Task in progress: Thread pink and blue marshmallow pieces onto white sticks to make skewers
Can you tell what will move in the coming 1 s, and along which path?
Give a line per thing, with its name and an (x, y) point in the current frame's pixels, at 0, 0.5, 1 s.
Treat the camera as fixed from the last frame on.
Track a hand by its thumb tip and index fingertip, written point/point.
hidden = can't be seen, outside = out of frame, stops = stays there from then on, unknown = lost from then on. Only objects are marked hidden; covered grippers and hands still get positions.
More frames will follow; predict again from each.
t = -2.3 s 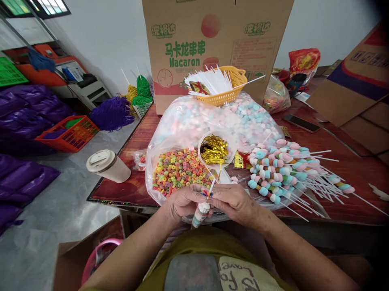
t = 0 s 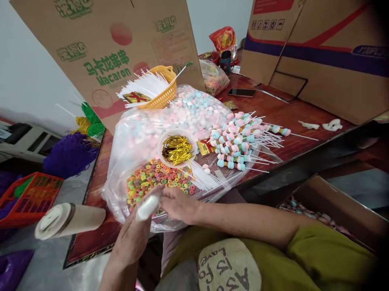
wrapped marshmallow skewer: (148, 207) (217, 172) hidden
left hand: (150, 205)/(160, 195) (202, 197)/(197, 196) (176, 208)/(178, 210)
right hand: (155, 204)/(162, 210) (219, 185)/(219, 181) (256, 193)/(255, 194)

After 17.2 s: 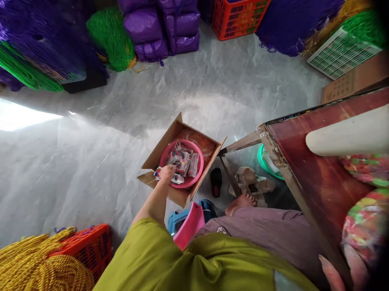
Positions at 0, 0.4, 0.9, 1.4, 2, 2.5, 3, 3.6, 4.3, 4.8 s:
stack of printed clear wrappers: (177, 159) (177, 158) (233, 205) outside outside stops
left hand: (176, 170)/(173, 168) (178, 160)/(174, 160) (232, 207)/(229, 208) outside unknown

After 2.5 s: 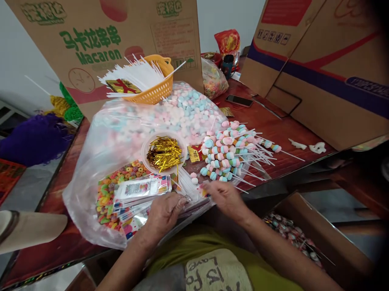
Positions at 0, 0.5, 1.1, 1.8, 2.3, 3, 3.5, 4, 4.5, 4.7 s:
pink and blue marshmallow skewer: hidden hidden (210, 184) (208, 195) (201, 201) (191, 208) (185, 203) (155, 227) (154, 229) (151, 239)
single printed clear wrapper: (191, 196) (172, 201) (171, 203) (175, 207) (172, 214) (190, 209) (184, 204) (155, 227) (154, 229) (151, 239)
left hand: (182, 199)/(183, 206) (157, 207)/(167, 210) (157, 206)/(160, 214) (167, 206)/(166, 212) (168, 209)/(170, 212) (202, 227)/(192, 215) (193, 209)/(193, 194) (170, 208)/(173, 213) (170, 203)/(173, 217) unknown

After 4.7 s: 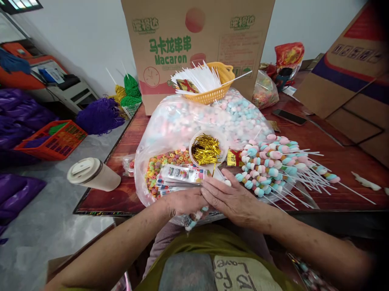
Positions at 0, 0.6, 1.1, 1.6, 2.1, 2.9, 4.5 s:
pink and blue marshmallow skewer: (196, 215) (187, 201) (191, 207) (196, 205) (197, 212) (197, 204) hidden
stack of printed clear wrappers: (181, 176) (181, 176) (181, 176) (181, 176) (181, 176) (181, 176) (189, 186)
single printed clear wrapper: (196, 215) (187, 201) (191, 207) (196, 205) (197, 212) (197, 204) hidden
right hand: (221, 199)/(210, 196) (217, 172)/(214, 175) (218, 171)/(213, 171) (206, 187)/(207, 195) (201, 195)/(203, 198) (205, 183)/(206, 194) (281, 214)/(280, 209)

